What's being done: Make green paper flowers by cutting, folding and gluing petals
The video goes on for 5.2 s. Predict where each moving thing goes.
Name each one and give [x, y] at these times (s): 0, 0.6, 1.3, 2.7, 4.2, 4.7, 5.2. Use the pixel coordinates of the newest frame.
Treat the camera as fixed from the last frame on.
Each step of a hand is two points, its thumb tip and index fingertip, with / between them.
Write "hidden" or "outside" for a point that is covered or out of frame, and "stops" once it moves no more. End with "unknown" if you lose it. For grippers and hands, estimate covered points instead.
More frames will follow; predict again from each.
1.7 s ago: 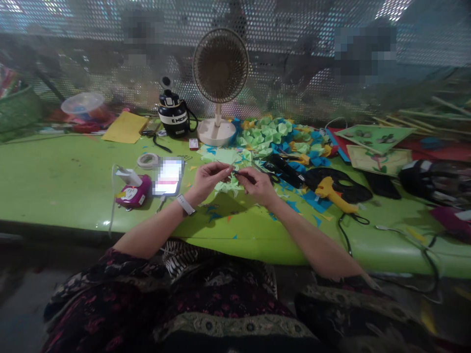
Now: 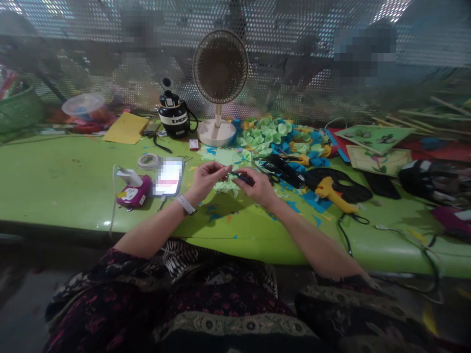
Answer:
left hand: [232, 168]/[226, 172] [233, 171]/[227, 173] [234, 171]/[228, 173] [224, 159]/[218, 165] [222, 157]/[217, 164] stops
right hand: [233, 179]/[232, 175] [237, 176]/[231, 178] [236, 177]/[232, 182] [231, 183]/[234, 186] [234, 179]/[237, 185] stops

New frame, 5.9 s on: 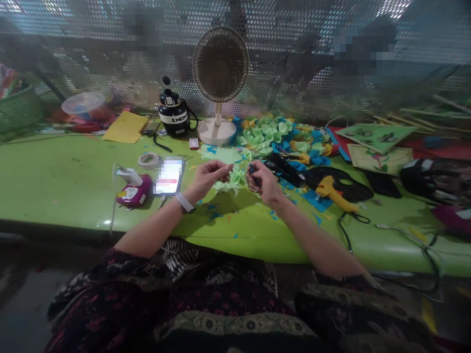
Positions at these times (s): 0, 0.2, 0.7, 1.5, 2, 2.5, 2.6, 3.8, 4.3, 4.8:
small dark hand tool: [252, 171] [250, 182] [251, 173] [254, 173] [252, 175] [252, 175] [253, 175] hidden hidden hidden
left hand: [232, 167]/[227, 172] [236, 173]/[231, 177] [236, 172]/[233, 176] [234, 175]/[235, 173] [232, 180]/[236, 175] [230, 181]/[235, 180] [230, 181]/[235, 180] [226, 172]/[225, 176] [233, 181]/[234, 172] [233, 184]/[236, 178]
right hand: [248, 170]/[248, 171] [243, 169]/[243, 175] [239, 172]/[244, 177] [239, 172]/[242, 175] [235, 177]/[240, 179] [235, 178]/[240, 180] [237, 176]/[240, 178] [248, 177]/[249, 177] [243, 178]/[243, 180] [243, 180]/[245, 182]

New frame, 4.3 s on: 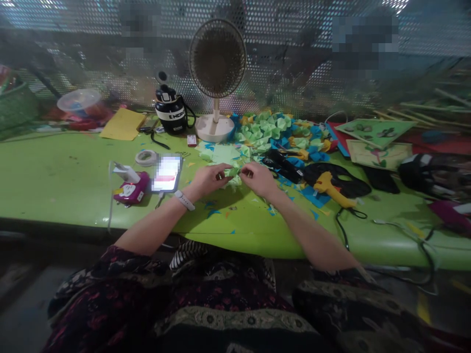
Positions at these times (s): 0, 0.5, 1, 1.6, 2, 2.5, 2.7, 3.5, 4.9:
yellow hot glue gun: [332, 189] [332, 189] [332, 189] [332, 189] [332, 189] [330, 188] [329, 183] [325, 156] [255, 176]
thin green paper stem: [233, 172] [235, 175] [235, 173] [235, 176] [229, 173] [227, 168] [228, 168] [224, 162] [228, 166]
left hand: [231, 178]/[232, 169] [231, 181]/[235, 174] [233, 180]/[233, 174] [233, 180]/[230, 181] [230, 173]/[225, 173] [228, 170]/[224, 172] [228, 170]/[224, 171] [220, 159]/[219, 160] [230, 169]/[223, 174]
right hand: [242, 175]/[242, 177] [241, 177]/[243, 178] [242, 176]/[244, 178] [240, 176]/[242, 178] [264, 155]/[264, 156] [330, 200]/[336, 197] unknown

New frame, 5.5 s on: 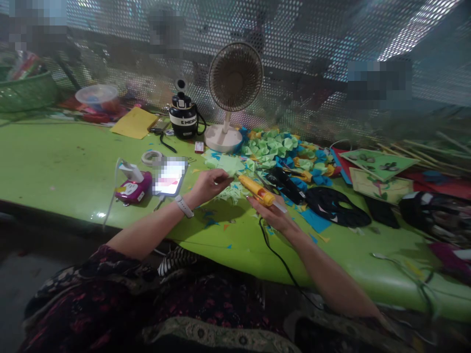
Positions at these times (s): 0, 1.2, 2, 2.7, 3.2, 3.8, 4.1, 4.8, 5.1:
yellow hot glue gun: [259, 192] [259, 193] [289, 179] [328, 209] [332, 214] stops
thin green paper stem: [233, 177] [233, 178] [232, 178] [230, 181] [227, 178] [229, 181] [231, 185] [233, 189] [233, 188]
left hand: [233, 180]/[225, 186] [234, 181]/[225, 187] [230, 179]/[224, 183] [230, 182]/[226, 185] [227, 179]/[224, 182] [231, 181]/[226, 185] [231, 180]/[227, 184] [237, 193]/[235, 185] [238, 195]/[236, 186]
right hand: [248, 199]/[257, 206] [248, 199]/[258, 207] [279, 187]/[288, 187] [322, 210]/[323, 206] [241, 205]/[235, 203] [239, 203]/[237, 205] [240, 197]/[241, 200] [242, 191]/[243, 194] [241, 192]/[242, 195]

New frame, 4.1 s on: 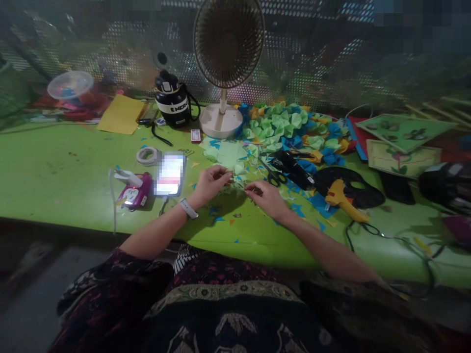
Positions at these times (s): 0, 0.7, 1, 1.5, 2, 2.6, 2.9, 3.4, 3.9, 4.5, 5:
thin green paper stem: [233, 179] [236, 183] [236, 182] [235, 180] [236, 182] [236, 183] [242, 185] stops
small green paper petal: [242, 188] [244, 184] [244, 184] [243, 182] [244, 183] [244, 183] [248, 182] stops
left hand: [233, 175]/[230, 178] [240, 187]/[238, 178] [242, 189]/[239, 179] [241, 186]/[237, 178] [241, 188]/[238, 179] [241, 188]/[239, 180] [240, 186]/[242, 183] [241, 191]/[247, 189] stops
right hand: [244, 190]/[245, 192] [246, 185]/[248, 186] [245, 186]/[247, 187] [244, 187]/[246, 183] [245, 187]/[247, 184] [244, 188]/[247, 183] [249, 184]/[253, 180] [252, 183]/[253, 179] [251, 184]/[252, 180] [253, 184]/[254, 179] [256, 184]/[258, 174]

